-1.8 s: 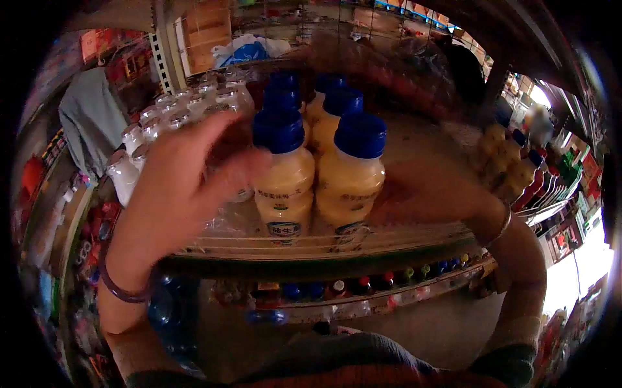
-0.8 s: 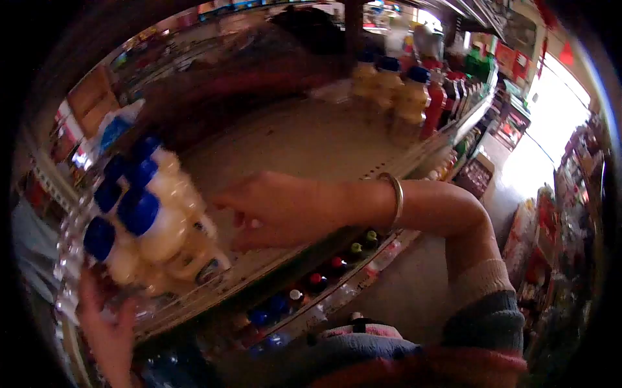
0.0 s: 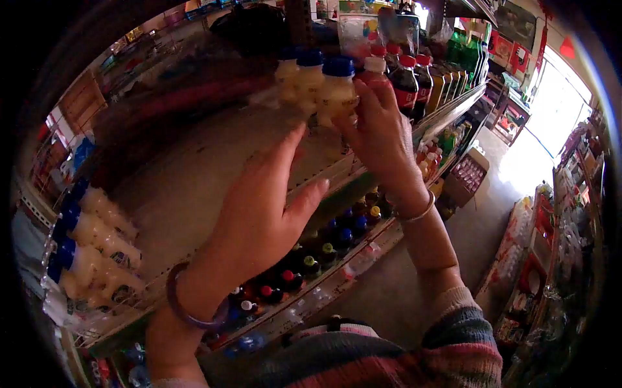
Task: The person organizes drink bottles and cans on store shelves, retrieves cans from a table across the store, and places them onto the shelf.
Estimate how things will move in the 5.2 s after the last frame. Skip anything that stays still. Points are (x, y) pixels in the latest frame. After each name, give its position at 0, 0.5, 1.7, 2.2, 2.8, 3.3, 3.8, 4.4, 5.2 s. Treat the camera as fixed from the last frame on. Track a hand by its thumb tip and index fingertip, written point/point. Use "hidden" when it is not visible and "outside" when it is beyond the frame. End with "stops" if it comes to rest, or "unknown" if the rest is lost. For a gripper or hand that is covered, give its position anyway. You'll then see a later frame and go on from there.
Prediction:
blue-capped yogurt drink bottle: (336, 103) (298, 116) (115, 244) stops
blue-capped yogurt drink bottle: (309, 89) (309, 89) (309, 89) (310, 96) (253, 125) (152, 185) (109, 197) stops
left hand: (317, 183)/(304, 127) (314, 184)/(289, 123) (145, 302)/(112, 273) (173, 303)/(138, 277) (256, 231)/(221, 170) (203, 279)/(166, 242) (181, 298)/(155, 272) (181, 299)/(159, 271) (302, 88)/(291, 79)
right hand: (344, 118)/(360, 84) (305, 130)/(319, 80) (124, 268)/(119, 226) (307, 70)/(312, 38) (232, 103)/(242, 71) (126, 168)/(113, 140) (100, 195)/(87, 177) (123, 170)/(111, 143) (270, 56)/(283, 50)

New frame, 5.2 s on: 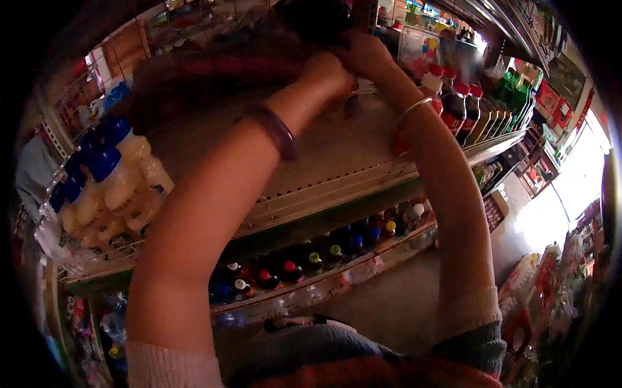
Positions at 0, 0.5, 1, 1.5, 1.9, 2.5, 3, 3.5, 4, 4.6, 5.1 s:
blue-capped yogurt drink bottle: (348, 85) (289, 61) (137, 95) (133, 104) (132, 113) (155, 135) stops
red juice bottle with white cap: (424, 107) (424, 107) (424, 107) (424, 107) (424, 107) (424, 107) (419, 122) (378, 117) (193, 164) (190, 187) (190, 174)
left hand: (355, 87)/(345, 76) (311, 36)/(321, 36) (140, 98)/(146, 84) (133, 114)/(145, 94) (130, 102)/(144, 82) (172, 52)/(185, 31) (410, 97)/(417, 64) (396, 94)/(400, 76) (164, 125)/(191, 71) (159, 161)/(184, 95) (140, 137)/(159, 53)
right hand: (330, 48)/(343, 45) (278, 8)/(286, 5) (120, 74)/(128, 66) (137, 107)/(140, 95) (115, 121)/(120, 110) (253, 54)/(258, 50) (428, 88)/(430, 84) (390, 70)/(385, 63) (157, 105)/(162, 93) (148, 146)/(160, 120) (199, 130)/(218, 94)

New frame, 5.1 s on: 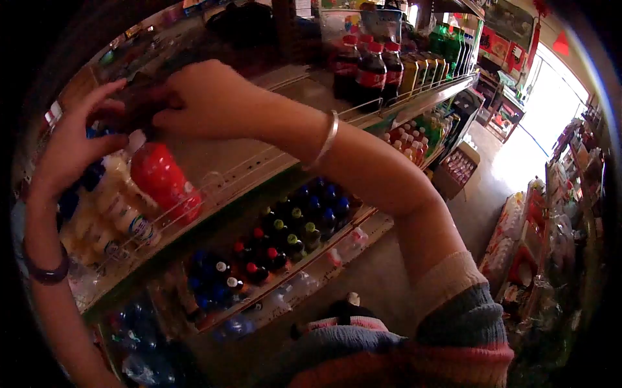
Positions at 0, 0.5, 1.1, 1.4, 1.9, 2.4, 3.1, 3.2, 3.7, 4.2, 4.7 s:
cola bottle with red cap: (371, 78) (371, 78) (373, 78) (365, 75) (261, 100) (212, 146) stops
cola bottle with red cap: (392, 74) (392, 74) (392, 74) (392, 74) (392, 74) (392, 74) (392, 74) (392, 74) (394, 75) (364, 56) (219, 102)
left hand: (117, 145)/(122, 83) (381, 75)/(376, 42) (383, 61)/(372, 46) (369, 56)/(359, 44) (267, 64)/(254, 53) (209, 108)/(193, 97) (268, 66)/(267, 47) (308, 56)/(309, 39) (399, 60)/(391, 52) (377, 32)/(368, 28) (212, 77)/(211, 67)
right hand: (158, 128)/(167, 103) (397, 44)/(396, 33) (386, 52)/(385, 45) (386, 47)/(382, 35) (271, 107)/(254, 87) (218, 155)/(206, 127) (313, 76)/(300, 57) (353, 54)/(346, 40) (407, 65)/(404, 50) (369, 70)/(361, 48) (230, 114)/(219, 94)

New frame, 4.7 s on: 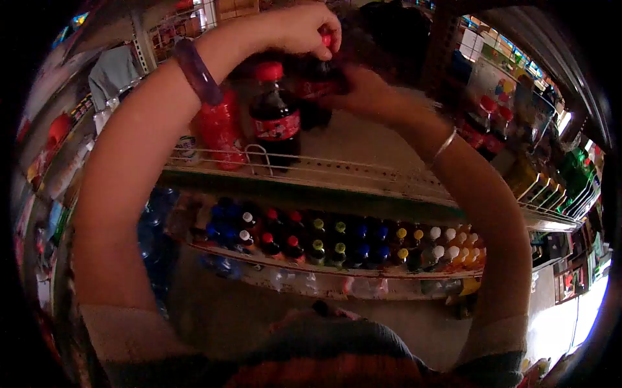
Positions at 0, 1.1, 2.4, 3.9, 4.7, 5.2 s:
cola bottle with red cap: (317, 85) (297, 92) stops
cola bottle with red cap: (474, 128) (474, 128) (379, 119) (332, 128) stops
cola bottle with red cap: (494, 138) (494, 138) (494, 138) (494, 138) (492, 123) (375, 93)
left hand: (321, 58)/(326, 48) (329, 39)/(327, 30) (403, 88)/(392, 66) (401, 74)/(406, 52) (504, 105)/(497, 91) (392, 64)/(373, 48)
right hand: (322, 103)/(326, 78) (349, 97)/(347, 80) (383, 144)/(383, 111) (492, 111)/(511, 87) (489, 158)/(501, 135) (381, 117)/(382, 92)

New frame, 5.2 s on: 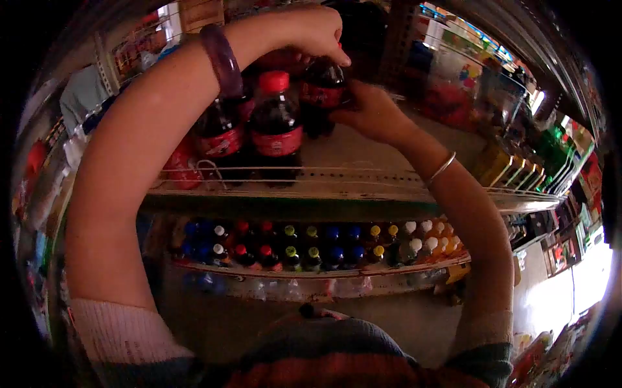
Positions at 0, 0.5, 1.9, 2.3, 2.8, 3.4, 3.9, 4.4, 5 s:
cola bottle with red cap: (324, 93) (269, 93) (287, 101) stops
yellow drink can: (496, 165) (496, 165) (496, 165) (496, 166) (496, 167) (475, 145) (411, 134) (483, 161) (491, 162)
left hand: (340, 61)/(320, 47) (295, 76)/(271, 63) (298, 41)/(296, 27) (421, 104)/(432, 82) (501, 172)/(501, 137) (484, 141)/(490, 108) (413, 133)/(427, 104) (485, 167)/(495, 140) (491, 169)/(496, 138)
right hand: (332, 117)/(332, 91) (300, 119)/(293, 98) (315, 159)/(321, 146) (504, 147)/(503, 130) (511, 182)/(513, 181) (492, 157)/(496, 140) (424, 150)/(435, 126) (490, 177)/(507, 157) (499, 185)/(515, 163)

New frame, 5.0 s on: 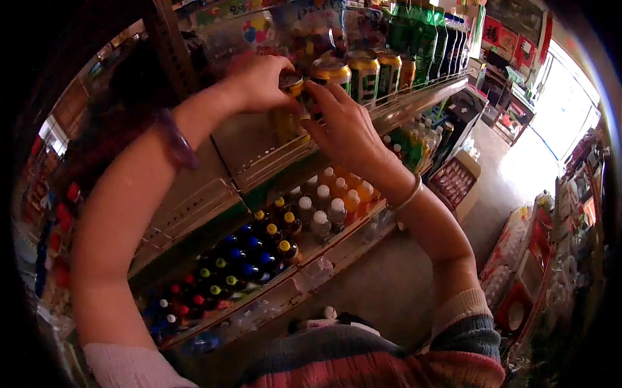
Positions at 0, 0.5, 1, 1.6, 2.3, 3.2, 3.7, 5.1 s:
left hand: (295, 111)/(289, 72) (293, 99)/(289, 50) (292, 278)/(291, 256) (259, 322)/(254, 313) (284, 314)/(281, 301) (278, 328)/(275, 319) (280, 329)/(280, 319) (362, 301)/(360, 290)
right hand: (305, 124)/(313, 83) (311, 123)/(316, 92) (310, 203)/(298, 189) (282, 320)/(271, 313) (291, 321)/(284, 310) (288, 325)/(283, 321) (285, 329)/(278, 327) (365, 303)/(362, 295)

